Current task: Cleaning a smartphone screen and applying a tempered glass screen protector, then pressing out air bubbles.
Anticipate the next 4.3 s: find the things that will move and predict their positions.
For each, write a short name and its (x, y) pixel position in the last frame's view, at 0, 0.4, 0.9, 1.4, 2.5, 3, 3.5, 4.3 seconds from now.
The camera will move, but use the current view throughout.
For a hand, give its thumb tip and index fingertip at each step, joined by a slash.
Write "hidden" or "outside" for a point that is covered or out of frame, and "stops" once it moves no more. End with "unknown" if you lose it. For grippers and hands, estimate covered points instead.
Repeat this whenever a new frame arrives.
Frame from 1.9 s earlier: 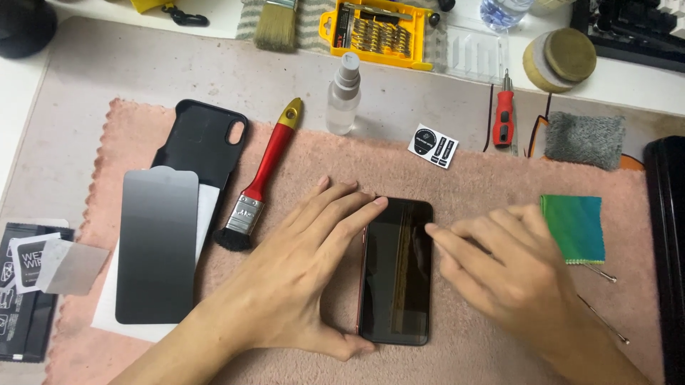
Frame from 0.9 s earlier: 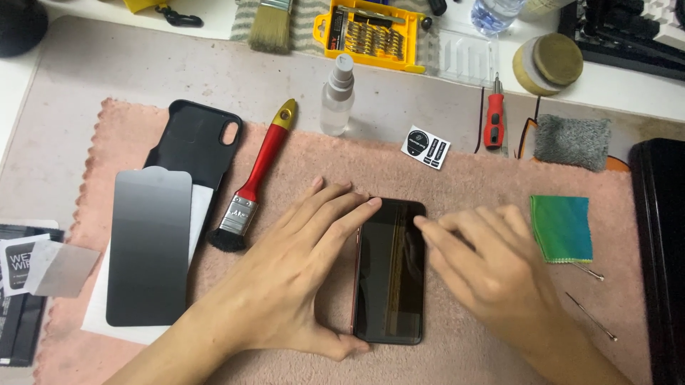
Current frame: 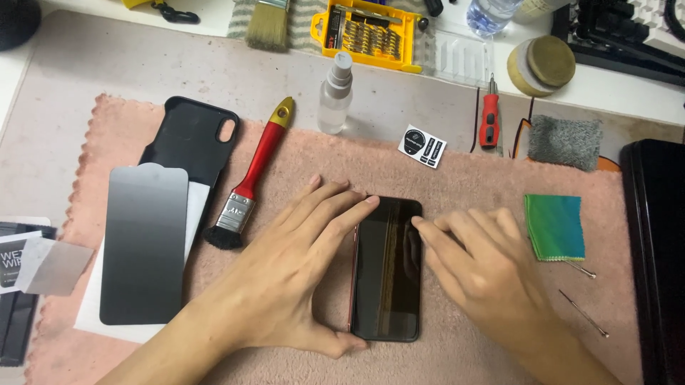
left hand: (367, 353)/(376, 204) (367, 351)/(376, 204) (366, 352)/(377, 207) (368, 353)/(376, 207) (365, 353)/(376, 205) (365, 352)/(380, 211) (364, 352)/(379, 222) (362, 354)/(376, 223)
right hand: (429, 236)/(421, 222) (428, 221)/(417, 208) (433, 235)/(425, 218) (439, 219)/(427, 203) (427, 225)/(417, 208) (429, 227)/(411, 208) (428, 224)/(411, 211) (457, 247)/(441, 219)

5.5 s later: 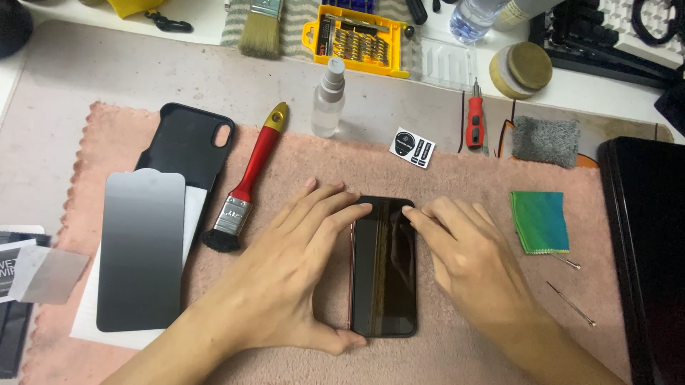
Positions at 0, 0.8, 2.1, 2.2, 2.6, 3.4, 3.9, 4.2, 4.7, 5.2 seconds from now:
left hand: (366, 349)/(368, 209) (365, 352)/(364, 206) (362, 353)/(356, 201) stops
right hand: (440, 230)/(408, 209) (439, 222)/(408, 204) (395, 211)/(368, 202) (405, 209)/(384, 188) (434, 249)/(412, 229) (398, 190)/(414, 196) (375, 195)/(409, 206) (376, 200)/(406, 217) (380, 211)/(409, 234) (380, 216)/(409, 240)

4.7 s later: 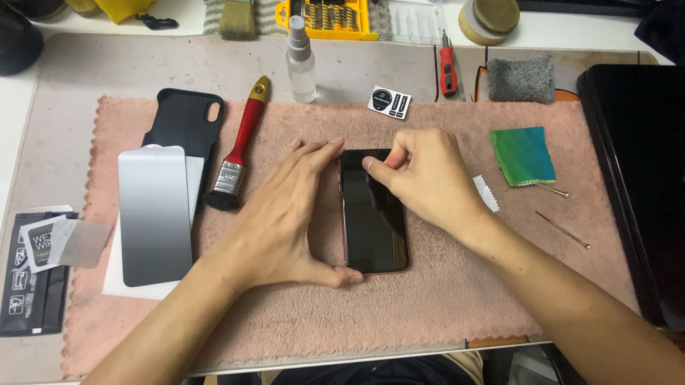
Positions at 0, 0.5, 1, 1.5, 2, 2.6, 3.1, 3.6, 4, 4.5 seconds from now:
right hand: (367, 162)/(395, 178) (367, 166)/(395, 183) (368, 170)/(396, 186) (369, 180)/(400, 200) (373, 201)/(406, 224) (375, 231)/(411, 260) (377, 253)/(413, 283) (386, 272)/(419, 292) (408, 172)/(383, 146) (389, 192)/(361, 158)

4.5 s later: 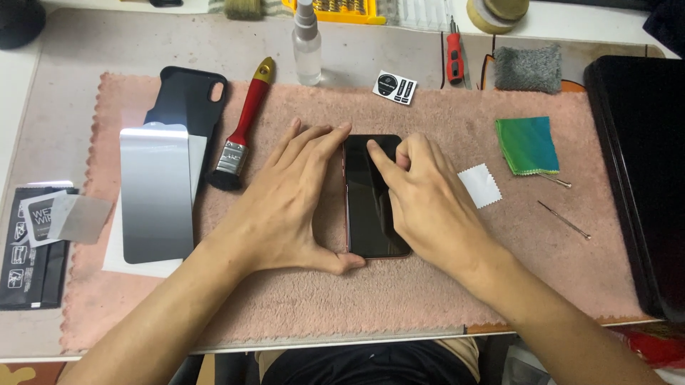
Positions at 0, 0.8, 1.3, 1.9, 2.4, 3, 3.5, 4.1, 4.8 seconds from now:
right hand: (393, 176)/(367, 142) (395, 241)/(370, 199) (393, 254)/(370, 212) (404, 273)/(372, 227) (403, 291)/(377, 243) (404, 300)/(377, 252) (455, 227)/(419, 210) (435, 121)/(433, 113) (390, 167)/(392, 158)

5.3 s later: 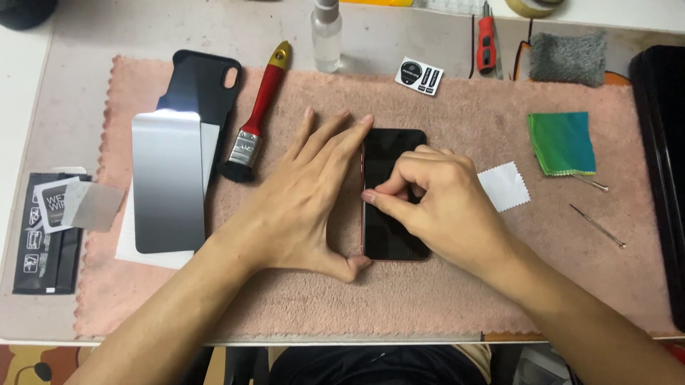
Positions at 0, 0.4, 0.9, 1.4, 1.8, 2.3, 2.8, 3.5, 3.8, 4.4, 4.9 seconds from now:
coral smartphone with black screen: (396, 195) (396, 195) (396, 195) (396, 195) (396, 195) (396, 195) (396, 195) (396, 195) (403, 196) (479, 163) (428, 134)
left hand: (369, 270)/(367, 124) (372, 271)/(366, 124) (372, 271)/(368, 126) (373, 272)/(367, 121) (374, 273)/(358, 113) (373, 277)/(362, 120) (373, 273)/(364, 120) (375, 276)/(371, 118) (382, 269)/(361, 103) (447, 203)/(476, 143) (362, 123)/(478, 122)
right hand: (365, 197)/(387, 204) (365, 233)/(404, 252) (369, 254)/(404, 271) (447, 200)/(462, 199) (380, 118)/(403, 123) (368, 179)/(399, 195) (370, 253)/(409, 278) (418, 285)/(396, 143) (420, 280)/(419, 134) (458, 263)/(584, 53) (460, 225)/(553, 5)

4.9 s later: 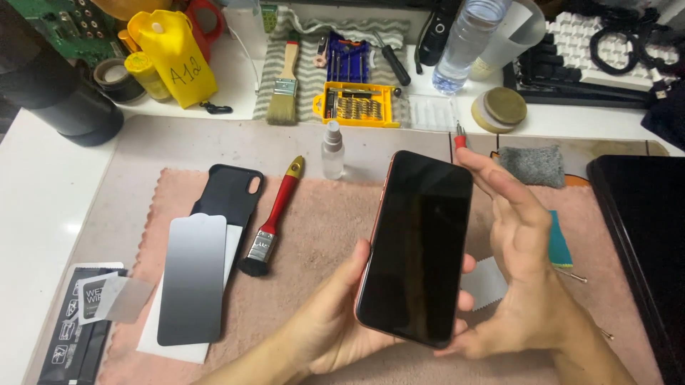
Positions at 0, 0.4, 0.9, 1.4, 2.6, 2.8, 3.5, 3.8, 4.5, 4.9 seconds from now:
coral smartphone with black screen: (414, 249) (425, 254) (423, 254) (420, 248) (393, 220) (389, 215) (367, 236) (366, 242) (380, 256) (413, 284)
left hand: (361, 242)/(454, 238) (373, 255)/(452, 268) (373, 250)/(439, 258) (372, 243)/(436, 256) (371, 237)/(402, 199) (331, 216)/(411, 203) (329, 212)/(394, 216) (327, 213)/(393, 223) (336, 219)/(422, 227) (365, 248)/(443, 233)
right hand: (444, 331)/(488, 178) (458, 364)/(494, 186) (453, 364)/(474, 182) (439, 340)/(471, 195) (465, 300)/(443, 291) (459, 299)/(438, 287) (435, 313)/(411, 298) (435, 317)/(411, 304) (447, 334)/(432, 314) (464, 346)/(466, 329)

